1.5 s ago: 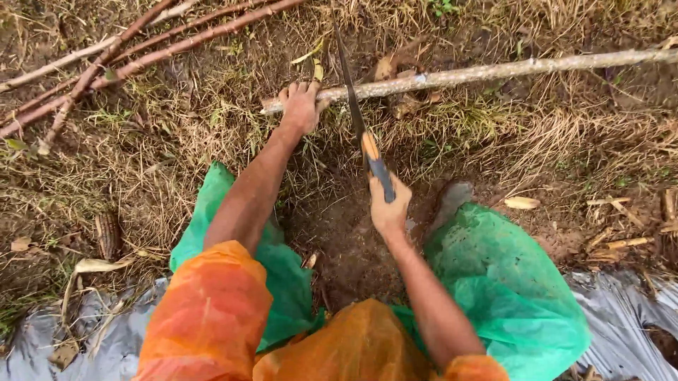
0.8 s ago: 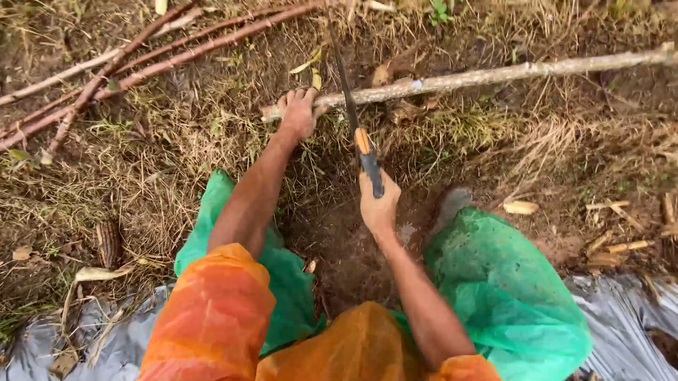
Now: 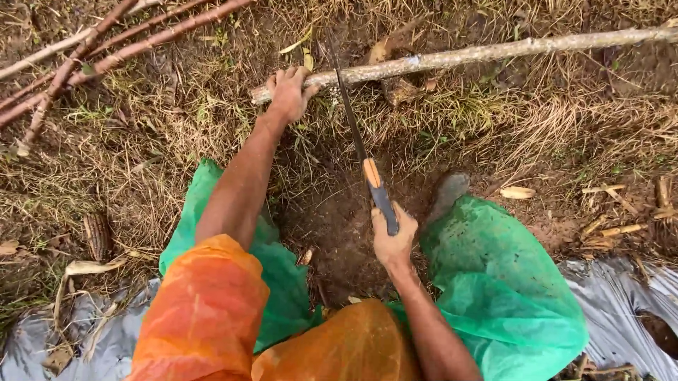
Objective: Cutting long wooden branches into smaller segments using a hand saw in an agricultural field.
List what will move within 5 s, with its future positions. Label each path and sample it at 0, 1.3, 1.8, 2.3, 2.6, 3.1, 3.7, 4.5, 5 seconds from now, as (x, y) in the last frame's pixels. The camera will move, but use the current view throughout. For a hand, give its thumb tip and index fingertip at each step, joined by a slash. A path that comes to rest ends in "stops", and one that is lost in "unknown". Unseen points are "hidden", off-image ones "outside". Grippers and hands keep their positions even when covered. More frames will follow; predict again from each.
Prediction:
hand saw with orange and grey handle: (363, 153) (453, 123) (510, 120) (490, 130) (488, 128) (489, 128) (488, 130) (470, 134) (466, 137)
long pale knobbly branch: (482, 53) (516, 50) stops
short pale branch segment: hidden (326, 73) (405, 46) (402, 53) (397, 54) stops
left hand: (317, 89)/(313, 81) (343, 84)/(335, 64) (409, 56)/(405, 42) (404, 64)/(397, 47) (400, 65)/(395, 48) (402, 65)/(400, 48) (401, 66)/(398, 49) (402, 68)/(399, 48) (402, 73)/(396, 41)
right hand: (374, 210)/(374, 222) (485, 203)/(469, 208) (531, 207)/(520, 216) (514, 215)/(530, 212) (515, 210)/(524, 209) (519, 207)/(519, 216) (517, 208)/(520, 210) (484, 196)/(479, 210) (475, 204)/(472, 216)

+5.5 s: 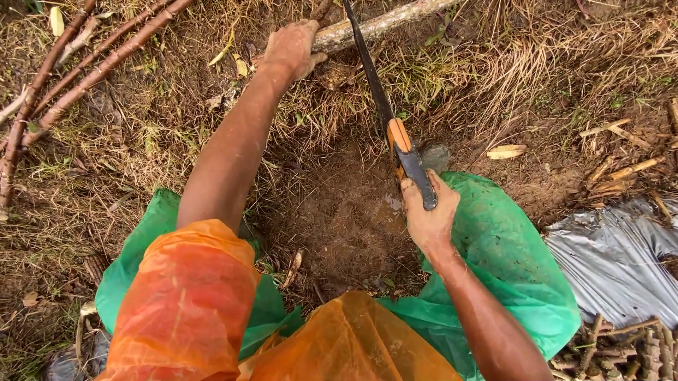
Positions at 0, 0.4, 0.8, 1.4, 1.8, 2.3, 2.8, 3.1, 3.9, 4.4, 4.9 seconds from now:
hand saw with orange and grey handle: (389, 116) (385, 104) (384, 92) (378, 97) (369, 93) (367, 97) (375, 98) (377, 99) (314, 132) (312, 138) (307, 136)
long pale knobbly branch: (436, 3) (436, 3) (436, 3) (436, 3) (436, 3) (436, 3) outside outside (424, 11) (413, 18) (415, 18)
short pale branch segment: (309, 44) (310, 46) (313, 49) (287, 37) (226, 54) (218, 67) stops
left hand: (326, 61)/(313, 35) (328, 64)/(315, 28) (329, 66)/(315, 48) (310, 49)/(299, 30) (248, 66)/(235, 35) (230, 78)/(217, 49) (330, 63)/(304, 36) (326, 59)/(304, 45) (262, 91)/(244, 84) (271, 100)/(249, 87) (261, 91)/(247, 97)
right hand: (410, 183)/(412, 197) (406, 170)/(403, 183) (408, 152)/(400, 162) (398, 157)/(393, 163) (395, 160)/(397, 176) (394, 162)/(394, 174) (401, 160)/(403, 176) (397, 171)/(397, 186) (345, 194)/(350, 208) (321, 205)/(331, 209) (323, 199)/(329, 206)

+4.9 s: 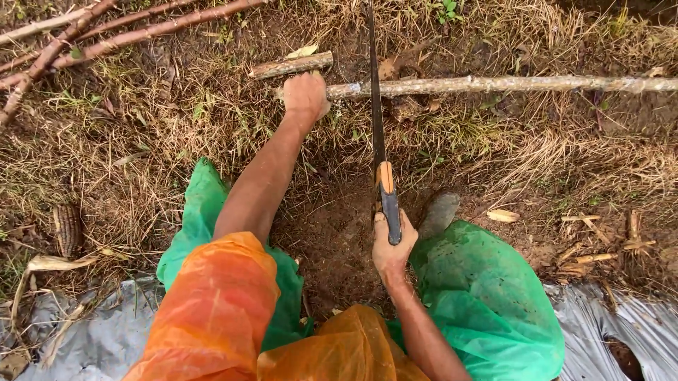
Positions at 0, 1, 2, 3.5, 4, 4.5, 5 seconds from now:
hand saw with orange and grey handle: (380, 153) (381, 156) (379, 155) (385, 147) (382, 166) (378, 154) (382, 113)
left hand: (324, 95)/(310, 96) (334, 84)/(327, 100) (331, 94)/(330, 107) (331, 100)/(329, 107) (330, 94)/(328, 98) stops
right hand: (379, 215)/(380, 223) (385, 212)/(386, 224) (381, 214)/(378, 221) (393, 203)/(389, 224) (383, 227)/(382, 248) (384, 207)/(380, 226) (383, 173)/(378, 196)

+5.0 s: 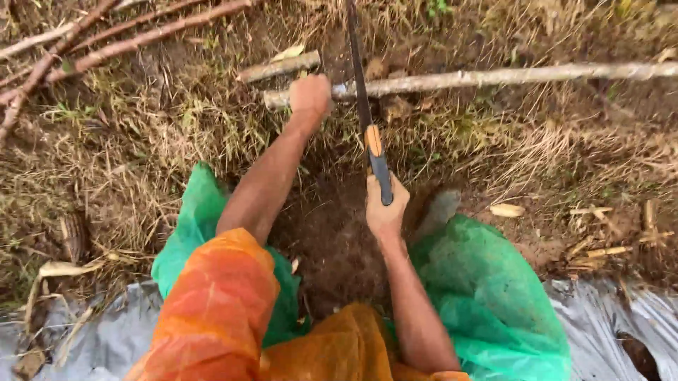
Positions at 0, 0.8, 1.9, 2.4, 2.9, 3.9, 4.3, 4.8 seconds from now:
hand saw with orange and grey handle: (367, 122) (366, 150) (362, 104) (367, 132) (369, 175) (368, 122) (368, 154) (371, 183)
right hand: (370, 183)/(367, 206) (368, 208)/(367, 231) (367, 166)/(365, 186) (375, 195)/(374, 217) (378, 232)/(375, 255) (371, 184)/(366, 198) (376, 214)/(373, 234) (375, 240)/(374, 260)

